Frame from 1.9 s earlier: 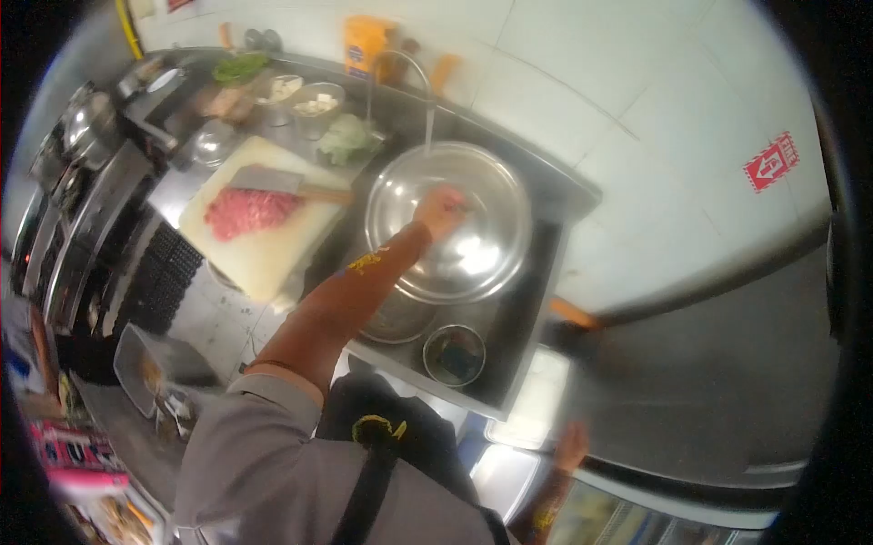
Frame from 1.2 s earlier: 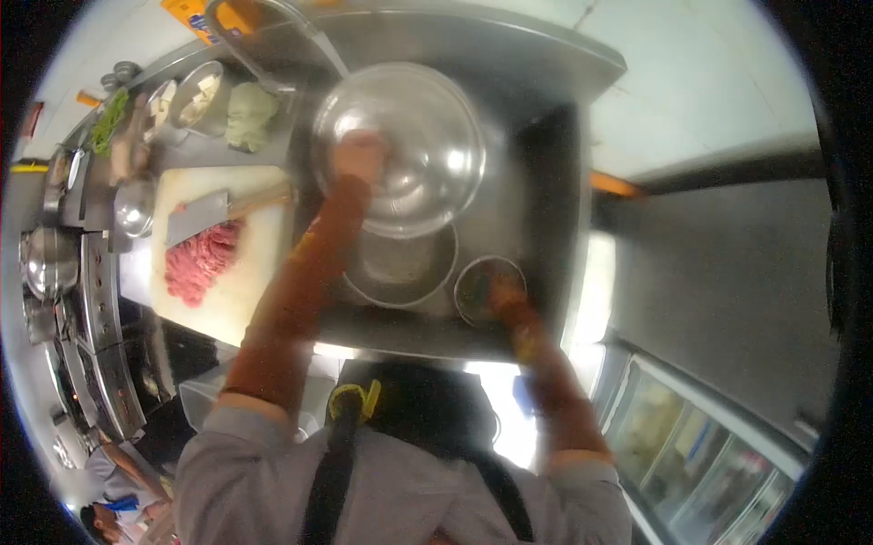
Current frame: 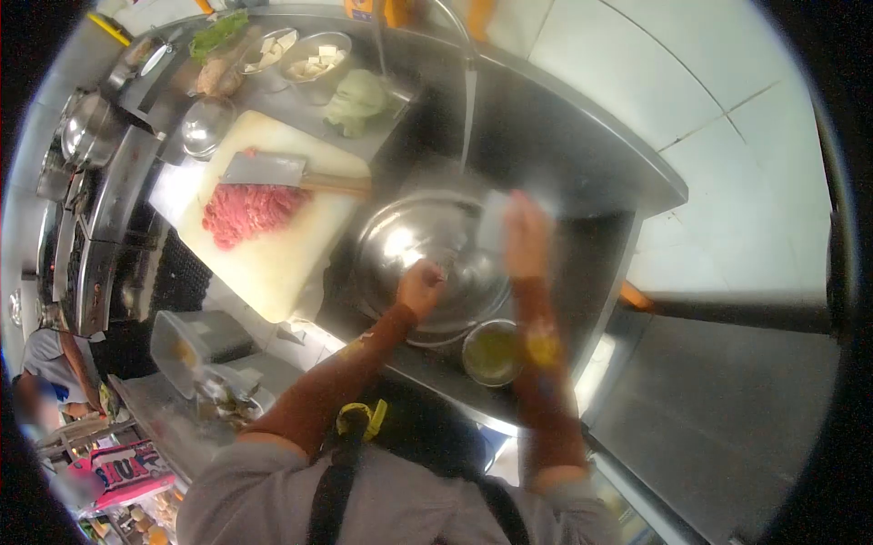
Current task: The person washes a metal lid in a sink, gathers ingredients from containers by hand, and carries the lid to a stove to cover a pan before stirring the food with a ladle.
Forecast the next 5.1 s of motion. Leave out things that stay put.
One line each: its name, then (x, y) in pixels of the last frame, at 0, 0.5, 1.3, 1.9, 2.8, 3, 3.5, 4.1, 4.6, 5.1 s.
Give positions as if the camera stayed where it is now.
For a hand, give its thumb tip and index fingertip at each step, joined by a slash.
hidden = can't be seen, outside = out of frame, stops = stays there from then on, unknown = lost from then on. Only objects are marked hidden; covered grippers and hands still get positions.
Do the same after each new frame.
round steel lid: (431, 266) (420, 275) (474, 183) (455, 181) (464, 173) (463, 181) (453, 183) (456, 201) (464, 205) (451, 198)
dish scrubbing sponge: (496, 222) (417, 204) (516, 161) (461, 165) (504, 142) (510, 151) (485, 151) (481, 170) (525, 172) (473, 163)
left hand: (443, 282)/(438, 273) (426, 296)/(421, 288) (465, 232)/(464, 213) (442, 171)/(445, 161) (442, 181)/(432, 181) (434, 192)/(423, 191) (434, 183)/(429, 176) (444, 207)/(435, 204) (422, 217)/(414, 210) (439, 200)/(427, 195)
right hand: (504, 215)/(519, 193) (424, 216)/(423, 188) (506, 186)/(521, 159) (469, 178)/(468, 159) (482, 135)/(496, 144) (500, 143)/(503, 155) (475, 145)/(481, 148) (481, 159)/(486, 163) (517, 167)/(514, 177) (480, 160)/(480, 159)

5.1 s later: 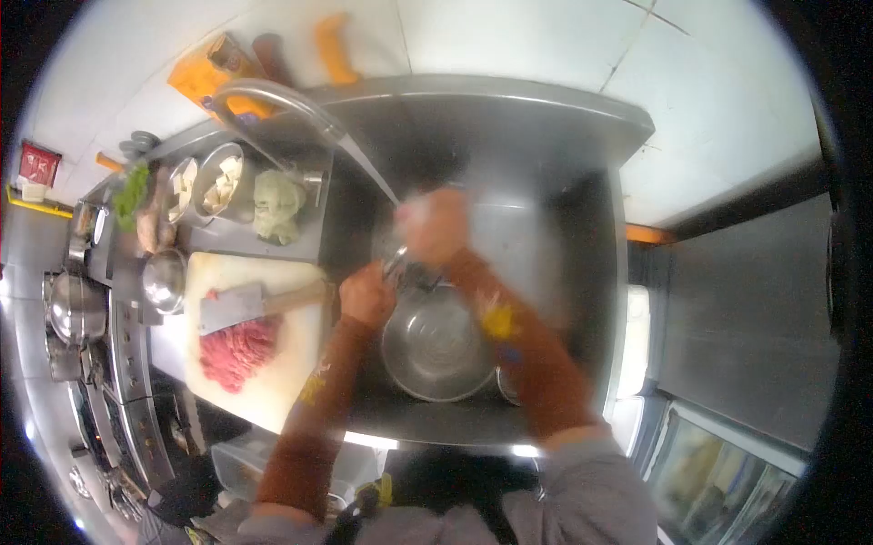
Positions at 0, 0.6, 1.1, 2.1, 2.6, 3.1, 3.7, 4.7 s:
round steel lid: (408, 262) (403, 260) (420, 259) (423, 243) (411, 242) (423, 239) (429, 227) (407, 250)
dish scrubbing sponge: (413, 214) (418, 220) (470, 188) (461, 188) (445, 184) (464, 181) (431, 229) (430, 192)
left hand: (397, 271)/(384, 271) (390, 288)/(382, 290) (377, 302)/(370, 299) (391, 284)/(379, 272) (387, 252)/(380, 247) (388, 277)/(377, 274) (399, 255)/(396, 229) (381, 287)/(377, 269)
right hand: (417, 208)/(418, 206) (414, 215)/(418, 216) (457, 184)/(456, 189) (466, 179)/(468, 188) (434, 195)/(436, 197) (458, 183)/(455, 183) (425, 213)/(439, 207) (415, 201)/(421, 203)

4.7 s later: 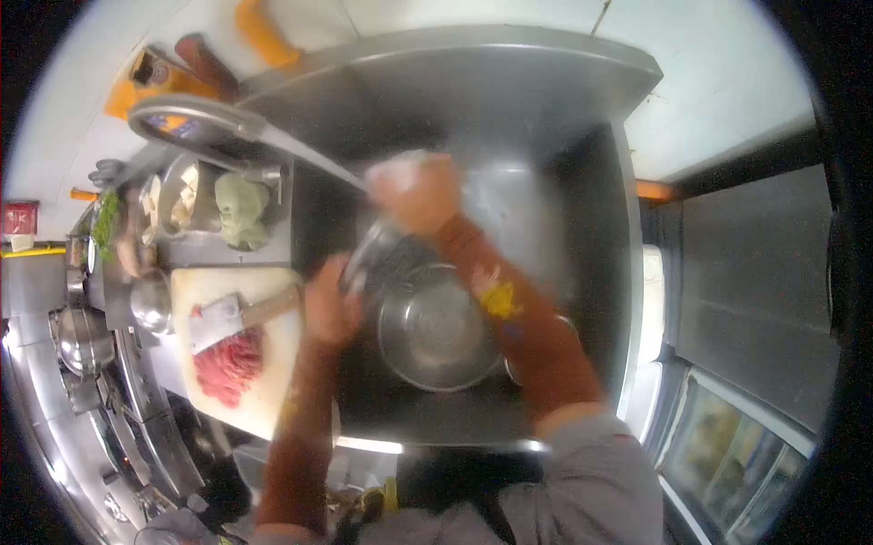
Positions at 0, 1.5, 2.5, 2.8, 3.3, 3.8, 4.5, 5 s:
round steel lid: (382, 241) (399, 210) (426, 264) (416, 257) (430, 249) (421, 251) (429, 252) (442, 254)
dish scrubbing sponge: (397, 172) (389, 221) (515, 223) (536, 225) (474, 213) (470, 227) (424, 198) (452, 243)
left hand: (357, 287)/(350, 267) (367, 252)/(352, 228) (415, 338)/(422, 313) (386, 317)/(366, 301) (405, 314)/(392, 297) (379, 290)/(380, 290) (410, 325)/(391, 297) (394, 290)/(395, 286)
right hand: (379, 186)/(390, 185) (373, 233)/(384, 203) (515, 203)/(487, 210) (510, 235)/(523, 225) (470, 225)/(473, 210) (462, 249)/(460, 237) (422, 211)/(412, 197) (467, 320)/(453, 308)

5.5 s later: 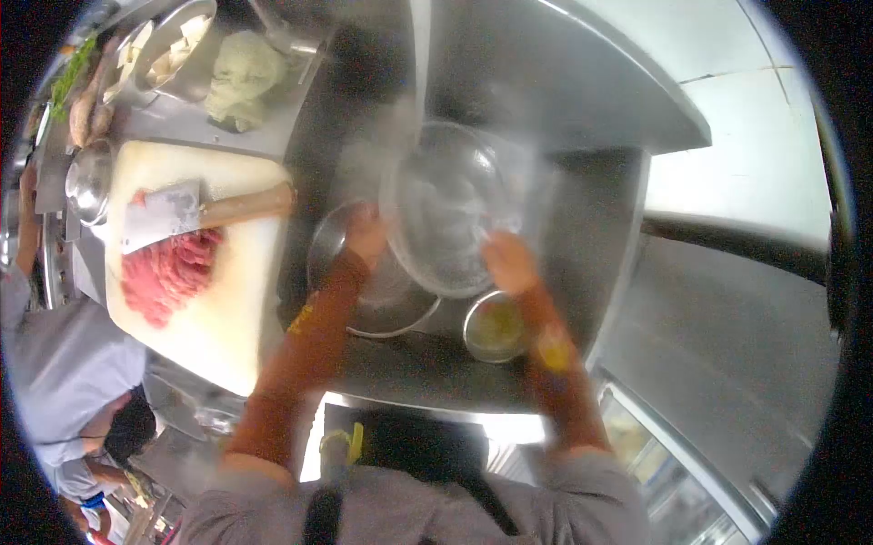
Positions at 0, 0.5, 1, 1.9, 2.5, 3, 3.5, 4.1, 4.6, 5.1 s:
round steel lid: (450, 210) (440, 180) (451, 181) (482, 199) (449, 159) (467, 146) (434, 169) (490, 151) (468, 142) (458, 150)
dish scrubbing sponge: (476, 265) (499, 337) stops
left hand: (393, 218)/(391, 211) (422, 114)/(424, 118) (387, 58)/(405, 64) (381, 141)/(377, 141) (461, 58)/(414, 71) (384, 131)/(382, 130) (472, 118)/(437, 91) (360, 89)/(356, 103) (366, 156)/(371, 152) (386, 194)/(377, 184)
right hand: (485, 247)/(484, 240) (455, 214)/(468, 202) (508, 221)/(518, 222) (574, 257)/(545, 235) (510, 163)/(497, 167) (533, 184)/(505, 176) (500, 138)/(533, 140) (604, 223)/(587, 209) (526, 187)/(522, 193) (440, 199)/(456, 194)

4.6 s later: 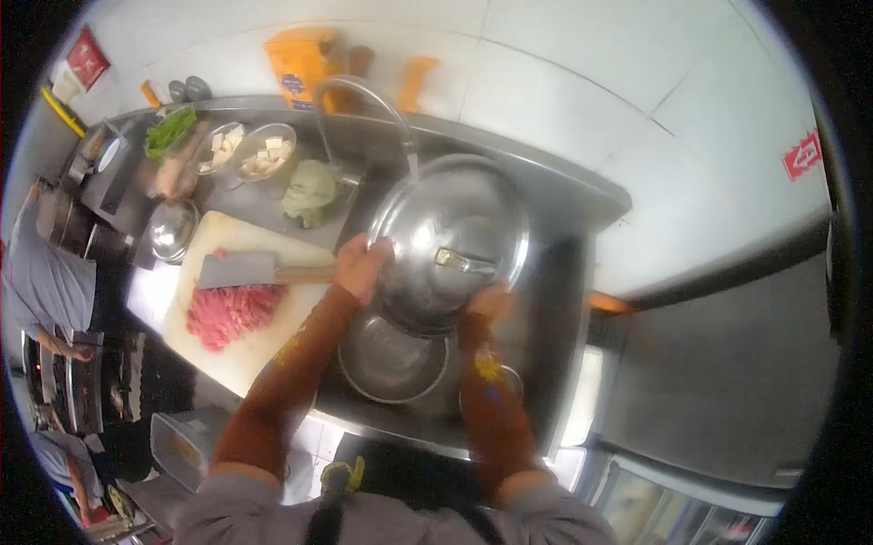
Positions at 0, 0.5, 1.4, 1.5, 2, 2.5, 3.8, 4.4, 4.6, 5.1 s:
round steel lid: (449, 244) (441, 247) (403, 268) (402, 280) (447, 285) (440, 292) (468, 298) (464, 293) (498, 293) (477, 381)
left hand: (388, 244)/(391, 243) (398, 265)/(393, 262) (374, 274)/(373, 264) (382, 274)/(381, 262) (449, 329)/(445, 301) (378, 292)/(375, 270) (397, 332)/(395, 314) (376, 280)/(365, 255) (362, 207)/(360, 203) (328, 387)/(321, 344)
right hand: (496, 277)/(497, 284) (433, 283)/(445, 282) (405, 176)/(393, 191) (406, 199)/(404, 219) (516, 293)/(518, 280) (518, 327)/(508, 319) (543, 322)/(546, 313) (530, 328)/(534, 319) (545, 322)/(553, 315) (561, 375)/(564, 361)

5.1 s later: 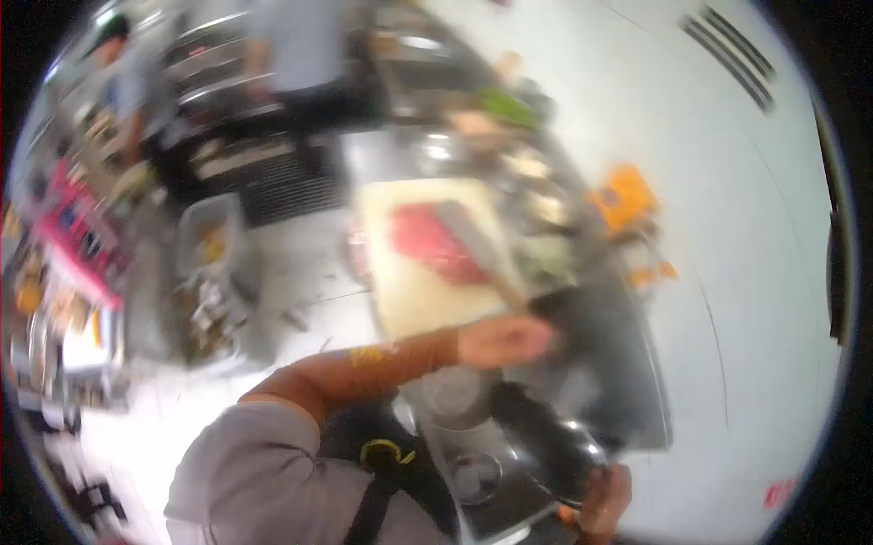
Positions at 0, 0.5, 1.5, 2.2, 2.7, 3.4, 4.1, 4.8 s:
round steel lid: (548, 443) (360, 501) (136, 439) (83, 430) (76, 427) (77, 429) hidden hidden
left hand: (529, 358)/(546, 336) (237, 472)/(233, 455) outside outside unknown
right hand: (596, 476)/(604, 470) outside/(457, 536) (132, 430)/(132, 420) (79, 419)/(80, 415) (76, 430)/(78, 425) (77, 444)/(80, 441) (64, 453)/(68, 457) (55, 434)/(57, 437)

